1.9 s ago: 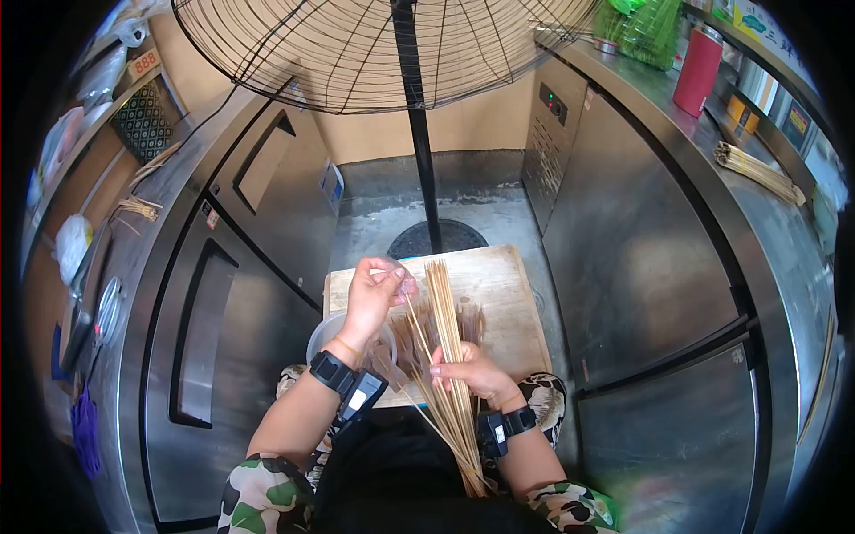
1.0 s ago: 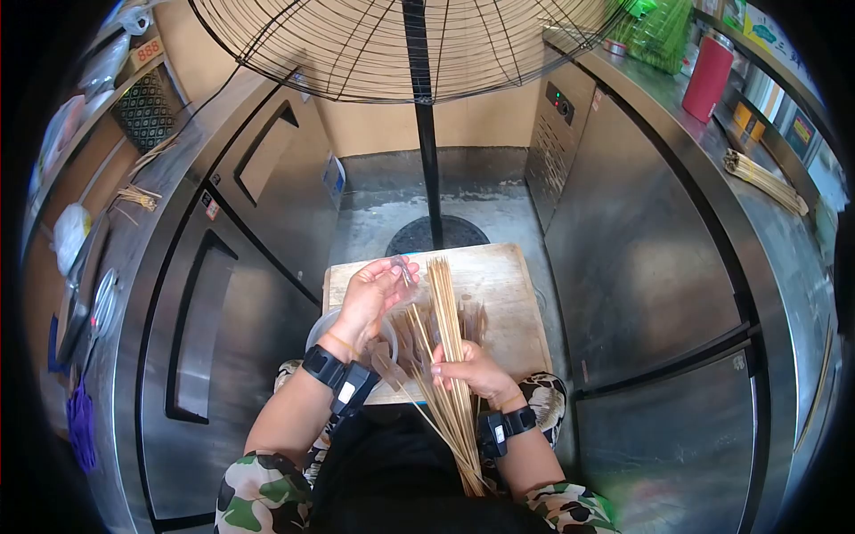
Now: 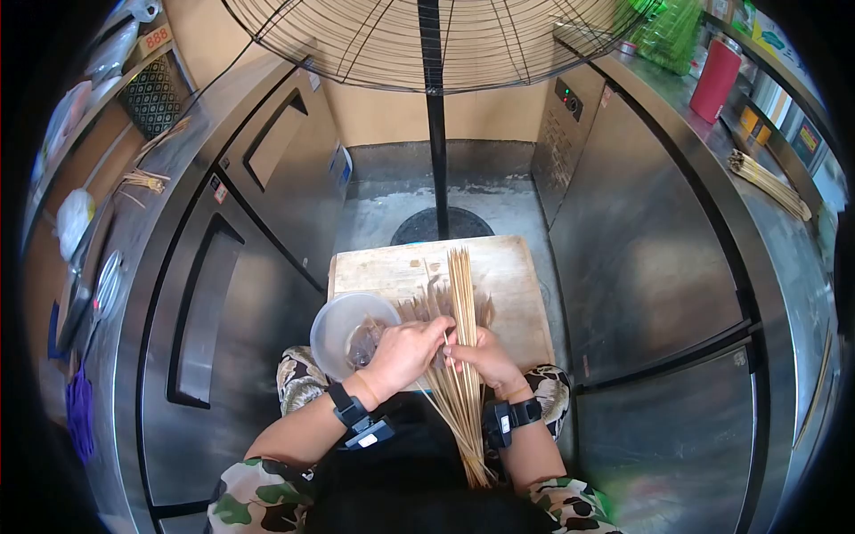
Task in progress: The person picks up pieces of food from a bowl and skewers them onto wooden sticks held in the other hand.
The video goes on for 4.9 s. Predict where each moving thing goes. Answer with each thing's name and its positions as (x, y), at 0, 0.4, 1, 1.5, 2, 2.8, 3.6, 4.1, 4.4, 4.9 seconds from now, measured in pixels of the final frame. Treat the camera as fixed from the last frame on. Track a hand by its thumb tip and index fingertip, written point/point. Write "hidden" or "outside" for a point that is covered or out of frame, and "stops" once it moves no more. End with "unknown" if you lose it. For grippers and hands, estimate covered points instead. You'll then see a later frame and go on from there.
thin meat slice: hidden hidden hidden hidden (361, 320) (402, 250) (401, 265) (416, 283) (410, 275) (421, 279)
single bamboo skewer: hidden hidden (464, 337) (445, 341) (438, 338) (433, 341) (432, 344) (436, 349) (433, 346) (441, 347)
left hand: (441, 338)/(447, 322) (395, 338)/(383, 318) (445, 350)/(446, 325) (355, 326)/(351, 324) (356, 311)/(362, 311) (399, 245)/(407, 236) (405, 257)/(405, 248) (408, 277)/(415, 273) (402, 260)/(407, 254) (418, 293)/(408, 269)

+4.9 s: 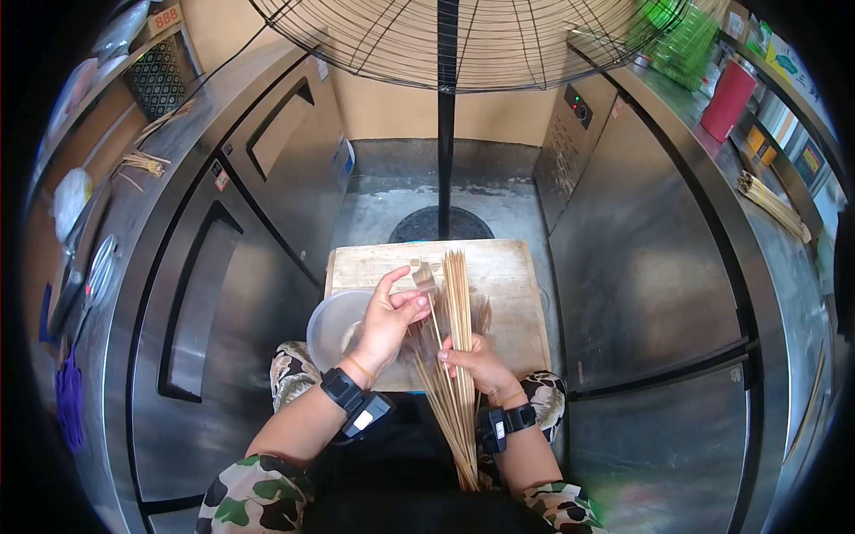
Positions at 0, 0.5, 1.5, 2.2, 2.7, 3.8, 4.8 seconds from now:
thin meat slice: (425, 280) (432, 316) hidden hidden hidden hidden hidden
thin meat slice: hidden hidden (373, 349) (393, 246) (416, 258) (416, 279) (445, 300)
left hand: (421, 294)/(412, 270) (415, 340)/(418, 318) (362, 365)/(360, 363) (393, 242)/(401, 240) (414, 254)/(423, 255) (414, 283)/(416, 267) (443, 348)/(458, 325)

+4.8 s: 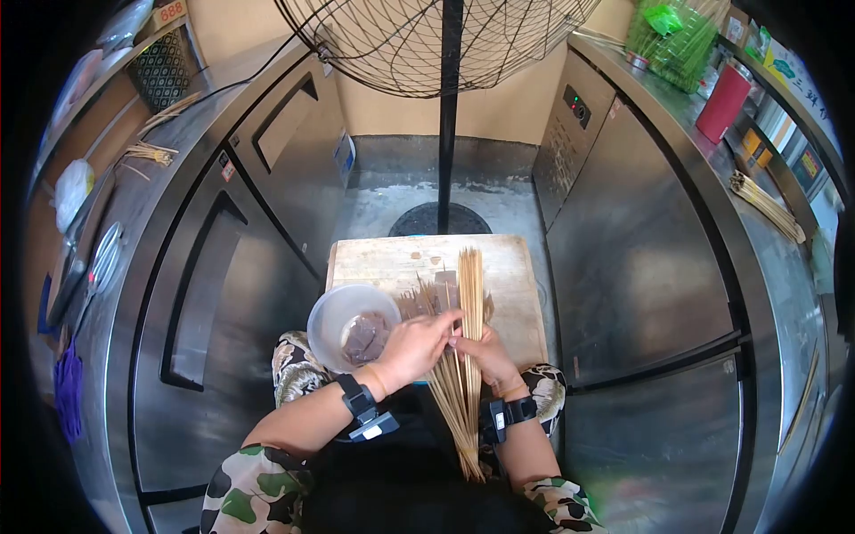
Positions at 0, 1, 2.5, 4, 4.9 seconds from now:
thin meat slice: hidden hidden (433, 246) (439, 288) (444, 283)
left hand: (445, 337)/(460, 314) (384, 309)/(389, 310) (429, 241)/(435, 232) (441, 277)/(448, 279) (443, 290)/(427, 264)

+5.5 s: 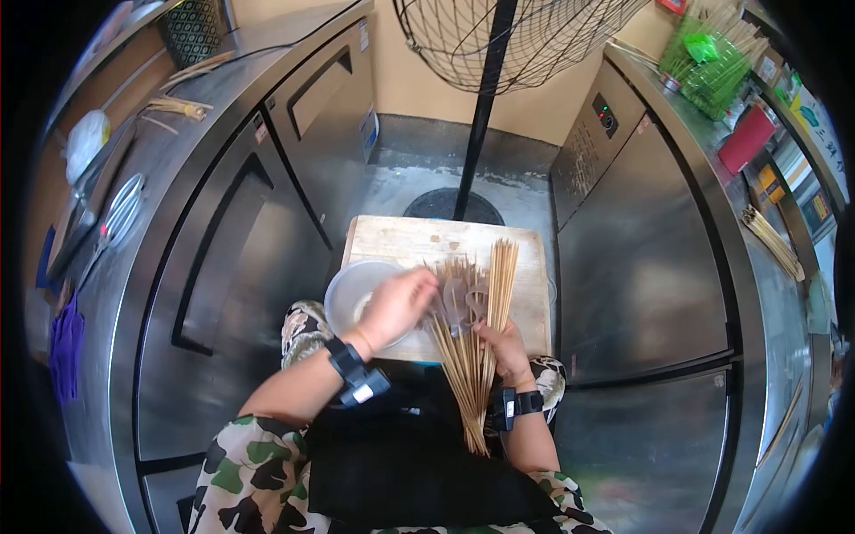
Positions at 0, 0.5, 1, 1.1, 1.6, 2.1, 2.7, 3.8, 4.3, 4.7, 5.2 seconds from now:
thin meat slice: hidden hidden (384, 293) (381, 293) (438, 241) (467, 226) (460, 243) (473, 239) (482, 256) (484, 279) hidden
single bamboo skewer: hidden hidden hidden hidden (472, 325) (471, 318) (473, 317) (478, 318) (483, 326) (487, 336) hidden
left hand: (432, 289)/(432, 286) (388, 327)/(391, 317) (377, 292)/(378, 298) (375, 287)/(376, 294) (436, 237)/(442, 230) (466, 230)/(473, 221) (460, 232)/(460, 227) (471, 236)/(475, 224) (475, 267)/(462, 242) (479, 313)/(493, 297) (466, 325)/(472, 312)

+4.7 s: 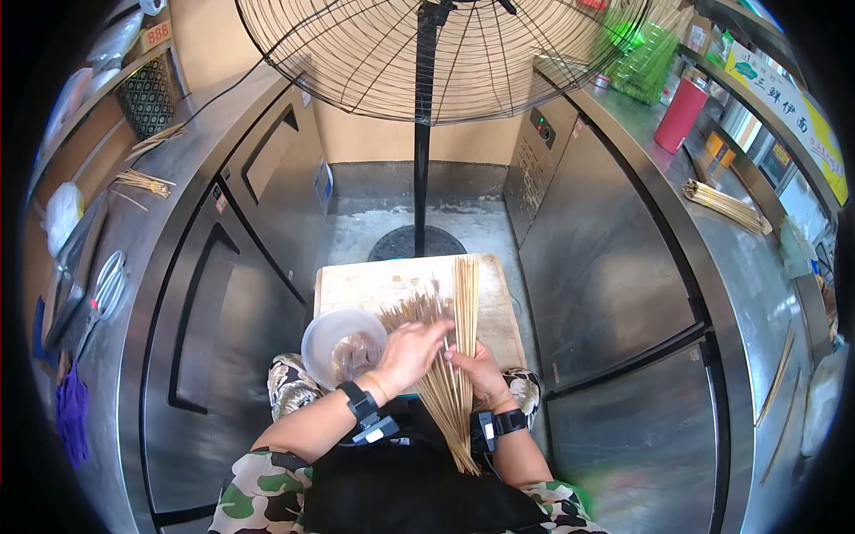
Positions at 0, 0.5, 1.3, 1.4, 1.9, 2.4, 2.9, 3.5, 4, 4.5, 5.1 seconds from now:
thin meat slice: hidden hidden hidden (371, 355) (346, 326) (374, 293) (399, 252) (410, 255) (415, 286) stops
left hand: (438, 341)/(447, 323) (433, 354)/(437, 341) (371, 371)/(372, 359) (371, 359)/(368, 355) (336, 303)/(346, 319) (367, 282)/(374, 276) (404, 246)/(398, 235) (416, 263)/(420, 251) (420, 275)/(427, 276) (408, 276)/(404, 265) (415, 272)/(423, 262)
right hand: (449, 353)/(450, 349) (447, 351)/(443, 355) (445, 356)/(447, 356) (445, 356)/(447, 356) (443, 355)/(444, 353) (442, 360)/(441, 359) stops

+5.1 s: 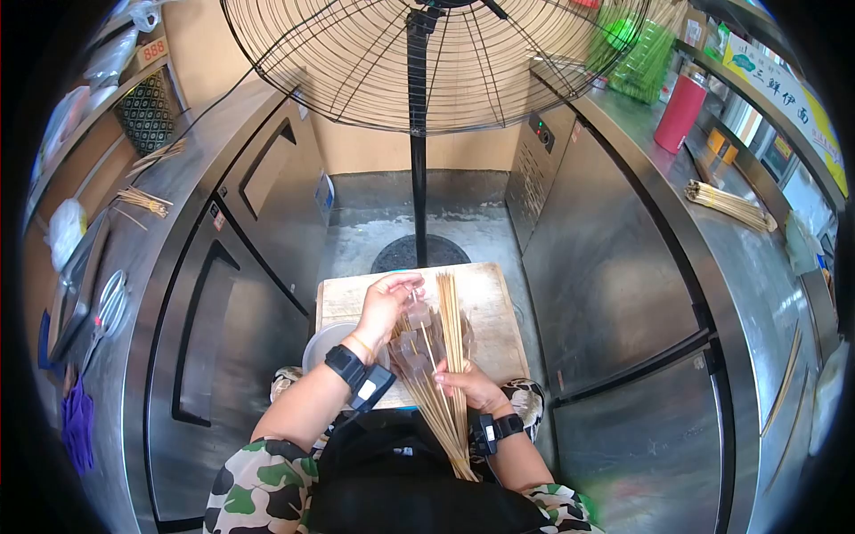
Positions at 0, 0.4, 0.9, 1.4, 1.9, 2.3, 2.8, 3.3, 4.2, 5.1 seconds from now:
thin meat slice: (415, 304) (423, 303) (442, 339) hidden hidden hidden hidden hidden hidden hidden
thin meat slice: hidden hidden hidden hidden (346, 337) (342, 353) (343, 367) (346, 368) (401, 282) (416, 290)
left hand: (411, 286)/(420, 275) (422, 328)/(412, 291) (370, 341)/(368, 334) (360, 374)/(364, 360) (352, 344)/(355, 342) (347, 338)/(351, 350) (342, 370)/(335, 361) (342, 359)/(340, 363) (398, 285)/(406, 271) (413, 294)/(420, 288)
right hand: (438, 376)/(436, 374) (441, 373)/(441, 372) (444, 372)/(448, 366) (450, 359)/(446, 366) (445, 362)/(445, 360) (443, 364)/(443, 363) (443, 365)/(443, 364) (443, 365)/(443, 363) (440, 371)/(438, 371) (439, 373)/(438, 372)

